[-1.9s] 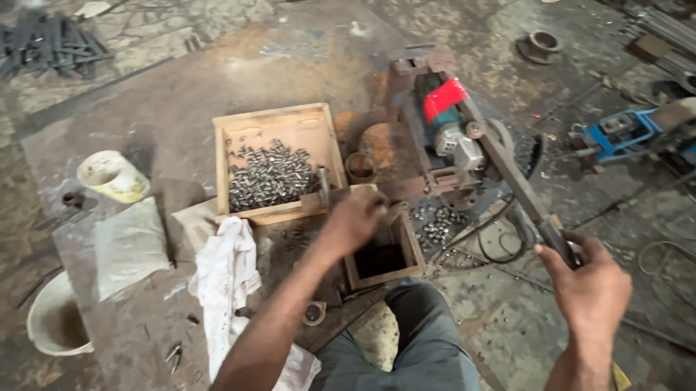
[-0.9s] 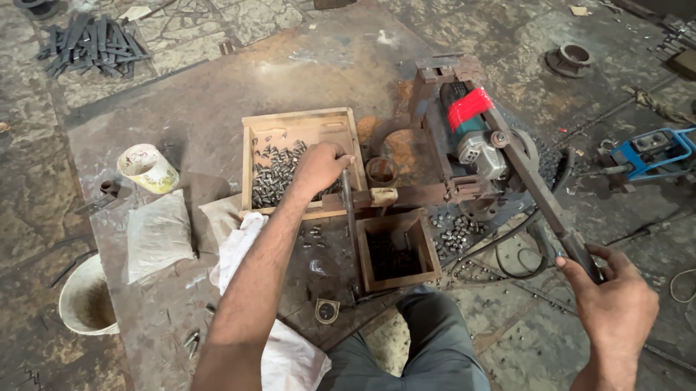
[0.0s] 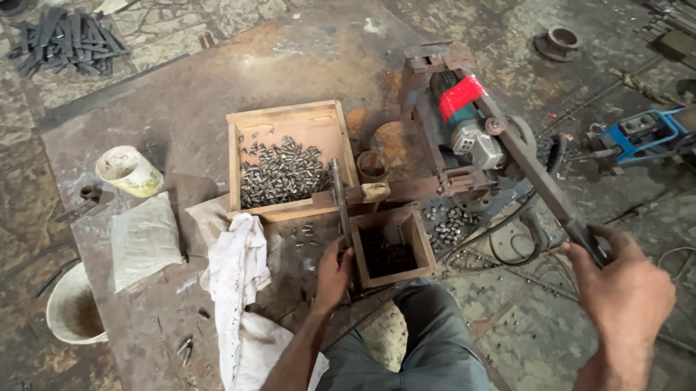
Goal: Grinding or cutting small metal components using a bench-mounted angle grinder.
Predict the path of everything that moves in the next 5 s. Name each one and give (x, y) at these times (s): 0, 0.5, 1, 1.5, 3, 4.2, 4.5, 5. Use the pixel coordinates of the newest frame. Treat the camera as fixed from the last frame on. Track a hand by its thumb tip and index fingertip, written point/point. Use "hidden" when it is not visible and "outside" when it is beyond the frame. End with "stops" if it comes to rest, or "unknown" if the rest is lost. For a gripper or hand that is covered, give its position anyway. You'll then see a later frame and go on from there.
angle grinder with red tape and lever arm: (490, 136) (517, 122) (529, 115) (515, 126) (511, 131) (521, 124) (513, 130) (511, 132)
long steel rod: (345, 225) (404, 199) (423, 174) stops
small steel pin: (334, 162) (464, 170) (504, 160) (498, 167) hidden hidden hidden hidden
left hand: (349, 248)/(347, 236) (360, 220)/(360, 206) (404, 180)/(402, 175) (406, 185)/(406, 178) (407, 182)/(401, 181) (413, 180)/(406, 179) stops
right hand: (567, 245)/(603, 239) (610, 217)/(656, 197) (627, 204)/(664, 182) (599, 223)/(635, 208) (566, 239)/(602, 225) (589, 224)/(622, 210) (573, 237)/(607, 225) (568, 239)/(601, 228)

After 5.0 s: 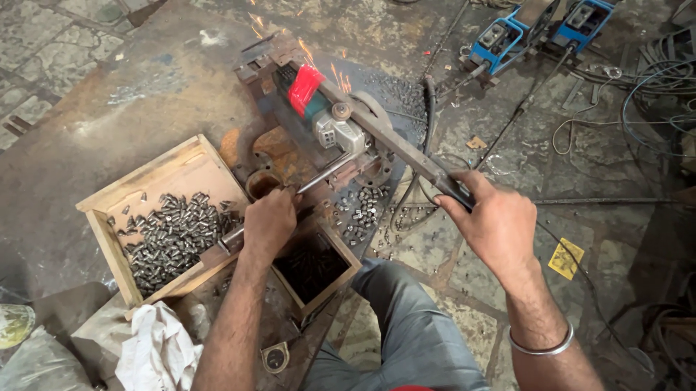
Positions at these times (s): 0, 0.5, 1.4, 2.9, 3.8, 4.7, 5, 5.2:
right hand: (437, 201)/(458, 178) (436, 201)/(456, 177) (447, 177)/(466, 152) (433, 202)/(454, 185) stops

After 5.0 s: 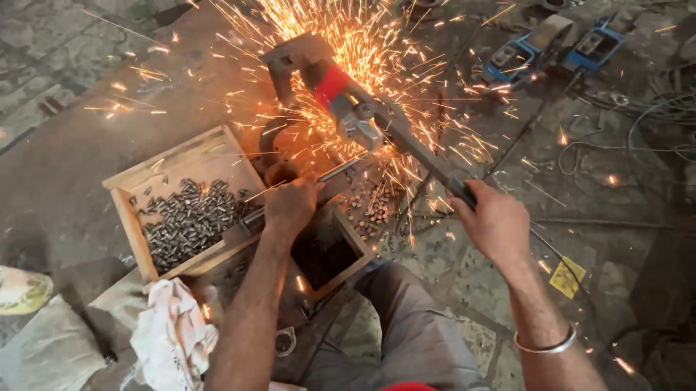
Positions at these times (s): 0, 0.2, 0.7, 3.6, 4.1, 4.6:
angle grinder with red tape and lever arm: (365, 119) (367, 119) (372, 115) hidden hidden (380, 82)
long steel rod: (308, 187) (309, 187) (312, 183) (184, 262) (190, 315) (360, 265)
left hand: (323, 186)/(311, 186) (323, 185)/(310, 183) (321, 185)/(310, 180) (190, 242)/(202, 250) (206, 317)/(224, 314) (360, 266)/(369, 263)
right hand: (449, 201)/(466, 189) (449, 202)/(466, 187) (457, 197)/(478, 178) unknown

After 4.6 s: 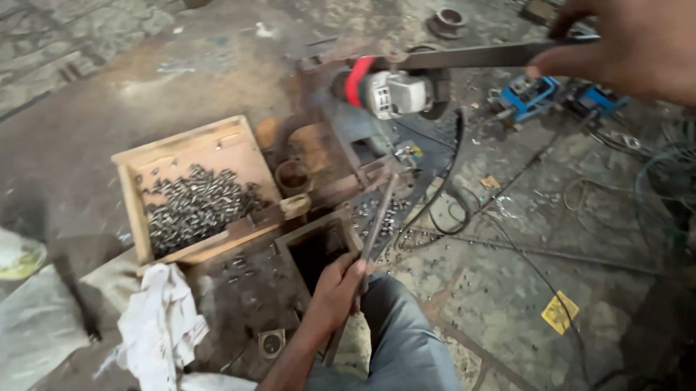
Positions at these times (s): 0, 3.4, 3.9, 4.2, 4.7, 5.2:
angle grinder with red tape and lever arm: (407, 80) (386, 117) (413, 123) (408, 118) (395, 105) (390, 106)
long steel rod: (364, 261) (210, 248) stops
small steel pin: hidden hidden hidden hidden (241, 187) (249, 157)
left hand: (361, 263)/(370, 262) (329, 250)/(332, 247) (355, 252)/(353, 252) (359, 252)/(355, 244) (231, 183)/(232, 175) (247, 153)/(244, 146)
right hand: (529, 79)/(562, 40) (481, 195)/(501, 164) (517, 194)/(513, 192) unknown

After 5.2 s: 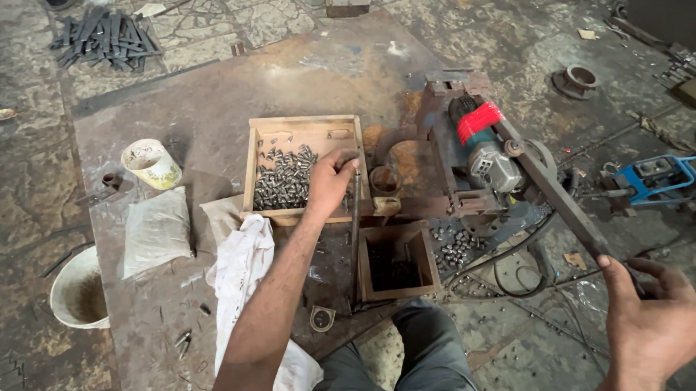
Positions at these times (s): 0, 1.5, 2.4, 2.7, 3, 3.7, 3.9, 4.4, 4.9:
angle grinder with red tape and lever arm: (508, 157) (508, 158) (509, 156) (509, 155) (509, 146) (514, 143) (520, 142) (523, 142) (525, 142)
small steel pin: (357, 166) (363, 192) (377, 196) (390, 199) (442, 212) (488, 186) (490, 185) (492, 186) (496, 186)
left hand: (357, 163)/(356, 156) (350, 189)/(355, 183) (364, 194)/(369, 195) (379, 195)/(383, 199) (435, 213)/(438, 212) (502, 183)/(504, 185) (505, 183)/(507, 183) (508, 184)/(509, 185) (512, 185)/(512, 191)
right hand: (607, 269)/(634, 277) (603, 270)/(626, 282) (595, 268)/(638, 268) (596, 263)/(641, 259) (611, 230)/(665, 227) (610, 221)/(664, 220) stops

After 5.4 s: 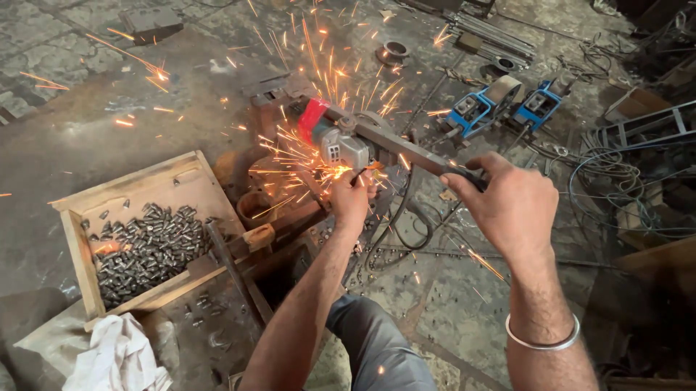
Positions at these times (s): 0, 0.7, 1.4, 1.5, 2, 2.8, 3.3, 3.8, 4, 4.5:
long steel rod: (236, 277) (236, 277) (236, 277) (236, 277) (236, 277) (236, 277) (236, 277) (231, 282) (237, 267) (295, 213)
small steel pin: (357, 177) (317, 231) (212, 209) (212, 210) (215, 210) (214, 218) (211, 219) (200, 215) (250, 187) (367, 170)
left hand: (367, 171)/(370, 174) (302, 236)/(312, 227) (206, 201)/(207, 200) (209, 198)/(207, 195) (213, 204)/(217, 203) (225, 225)/(209, 206) (215, 257)/(192, 245) (256, 319)/(254, 311) (234, 315)/(228, 301) (273, 230)/(269, 216)
right hand: (443, 180)/(475, 167) (444, 187)/(475, 174) (455, 194)/(476, 189) (456, 193)/(477, 187) (458, 197)/(476, 194) (454, 197)/(472, 194) (457, 202)/(476, 201) (439, 214)/(463, 189) (449, 194)/(471, 173) (453, 160)/(486, 130)

